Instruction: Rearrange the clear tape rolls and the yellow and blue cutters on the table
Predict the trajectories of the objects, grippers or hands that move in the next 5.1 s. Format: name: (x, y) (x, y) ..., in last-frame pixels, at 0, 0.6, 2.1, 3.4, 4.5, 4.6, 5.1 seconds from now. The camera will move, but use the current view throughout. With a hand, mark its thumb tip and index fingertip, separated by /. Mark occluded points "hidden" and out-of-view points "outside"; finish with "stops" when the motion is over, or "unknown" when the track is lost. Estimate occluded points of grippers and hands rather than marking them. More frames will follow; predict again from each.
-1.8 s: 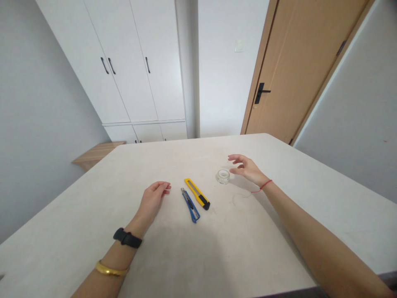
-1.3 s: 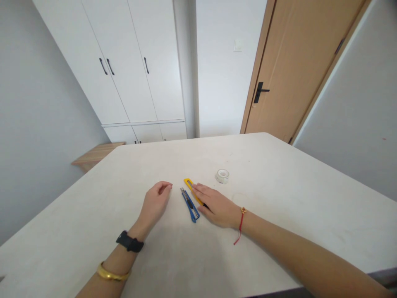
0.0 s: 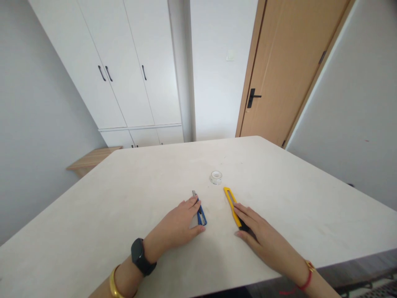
yellow cutter: (235, 210) (233, 209) (234, 211) (234, 211) (237, 176) (237, 174) (236, 172)
blue cutter: (200, 210) (225, 213) (226, 214) (226, 214) (232, 178) stops
clear tape roll: (216, 175) (216, 175) (217, 174) (227, 158) stops
clear tape roll: (216, 178) (216, 178) (217, 177) (227, 160) stops
clear tape roll: (215, 180) (215, 180) (216, 179) (226, 163) stops
left hand: (204, 228)/(203, 203) (234, 233)/(228, 204) (172, 196)/(172, 188) (172, 201)/(173, 193) stops
right hand: (236, 232)/(231, 208) (242, 232)/(232, 211) (218, 182)/(218, 173) (226, 164)/(232, 155) (231, 193)/(225, 182) (231, 191)/(225, 181) (232, 189)/(225, 180)

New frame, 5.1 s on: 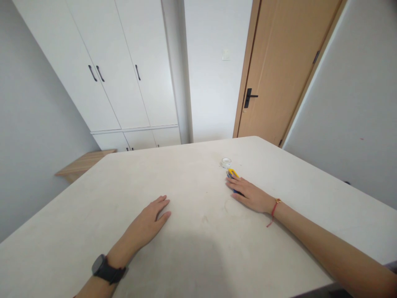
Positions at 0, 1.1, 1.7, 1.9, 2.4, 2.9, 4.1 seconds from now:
yellow cutter: (235, 175) (236, 176) (236, 175) (236, 175) (234, 173) (238, 184) (238, 184)
left hand: (169, 211)/(169, 201) (169, 211)/(169, 201) (169, 211)/(169, 201) (169, 211)/(169, 201) (169, 210)/(170, 201) (182, 198)/(183, 199) (162, 194)/(161, 197)
right hand: (232, 195)/(224, 184) (232, 194)/(224, 183) (232, 194)/(225, 185) (232, 194)/(225, 185) (232, 195)/(224, 183) (196, 206)/(195, 208) (215, 183)/(217, 192)

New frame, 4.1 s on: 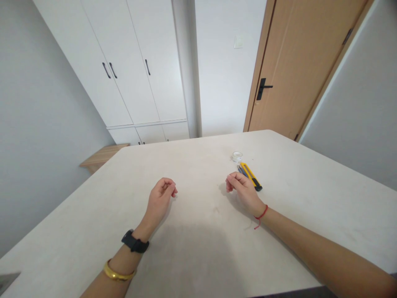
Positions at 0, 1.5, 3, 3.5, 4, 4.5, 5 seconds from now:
clear tape roll: (237, 155) (237, 155) (237, 155) (238, 154) (238, 155) (195, 168) (154, 173)
clear tape roll: (237, 157) (237, 157) (237, 157) (237, 156) (237, 157) (195, 171) (155, 177)
clear tape roll: (236, 159) (236, 159) (236, 159) (236, 158) (236, 159) (194, 173) (155, 179)
left hand: (175, 184)/(174, 187) (178, 186)/(178, 190) (173, 182)/(172, 186) (173, 182)/(173, 186) (174, 183)/(174, 187) (172, 182)/(172, 181) (156, 183)/(151, 171)
right hand: (227, 175)/(229, 184) (226, 176)/(228, 185) (240, 161)/(240, 157) (233, 162)/(237, 151) (235, 161)/(238, 152) (194, 176)/(193, 167) (154, 182)/(156, 166)

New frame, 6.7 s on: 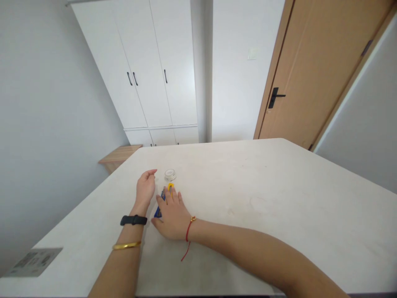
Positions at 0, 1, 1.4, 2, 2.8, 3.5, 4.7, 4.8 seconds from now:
yellow cutter: (171, 190) (178, 200) stops
blue cutter: (161, 202) (183, 200) stops
left hand: (153, 175)/(157, 171) (173, 182)/(172, 175) (172, 182)/(170, 174) (172, 180)/(166, 169) (173, 179)/(173, 170) (165, 173)/(165, 174) (159, 170)/(163, 178) (160, 171)/(163, 177)
right hand: (151, 222)/(157, 195) (257, 175)/(254, 178) (257, 175)/(255, 178) (258, 175)/(256, 177) (256, 177)/(253, 179) (258, 176)/(256, 178) (263, 172)/(260, 175) (263, 172)/(261, 175)

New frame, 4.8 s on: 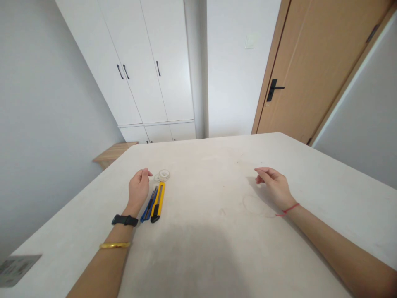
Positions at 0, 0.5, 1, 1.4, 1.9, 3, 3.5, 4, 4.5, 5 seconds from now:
yellow cutter: (158, 202) (158, 202) (158, 202) (158, 202) (158, 202) (159, 201) (194, 180) (193, 181) stops
blue cutter: (150, 204) (150, 204) (150, 204) (150, 204) (150, 204) (146, 212) (168, 194) (187, 178) stops
clear tape roll: (164, 174) (164, 174) (164, 174) (164, 174) (167, 175) (210, 169) (210, 169) (210, 169) (210, 173) (217, 172)
clear tape roll: (164, 176) (164, 176) (164, 176) (164, 176) (167, 178) (210, 176) stops
left hand: (147, 170)/(151, 177) (149, 171)/(151, 179) (153, 171)/(156, 179) (158, 172)/(160, 174) (169, 178)/(171, 169) (167, 191)/(158, 178) (199, 184)/(196, 172) (190, 178)/(187, 168) (194, 192)/(195, 182) (194, 191)/(194, 185)
right hand: (257, 169)/(254, 172) (256, 169)/(254, 171) (256, 168)/(254, 171) (249, 158)/(247, 161) (252, 159)/(250, 161) (221, 161)/(219, 158) (223, 164)/(221, 161) (218, 173)/(216, 165) (209, 178)/(207, 168) (215, 179)/(213, 167)

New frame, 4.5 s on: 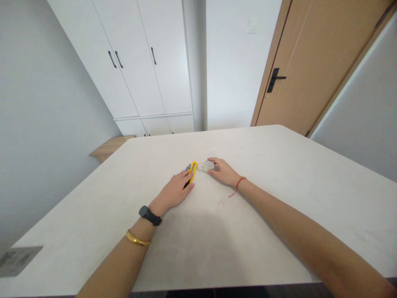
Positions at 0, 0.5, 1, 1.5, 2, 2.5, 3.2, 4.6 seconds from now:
blue cutter: (187, 171) (187, 171) (183, 176) stops
clear tape roll: (209, 165) (216, 164) (219, 185) (219, 186) (219, 183) (218, 187) stops
clear tape roll: (208, 168) (208, 168) (208, 168) (208, 168) (208, 168) (208, 168) (208, 168) (219, 173)
left hand: (193, 183)/(195, 174) (193, 183)/(194, 177) (188, 175)/(190, 172) (175, 167)/(178, 169) (174, 168)/(176, 170) stops
right hand: (208, 170)/(206, 160) (214, 171)/(213, 160) (218, 195)/(215, 181) (218, 197)/(215, 182) (219, 192)/(214, 178) (218, 197)/(213, 184) (220, 199)/(213, 182) (221, 180)/(216, 170)

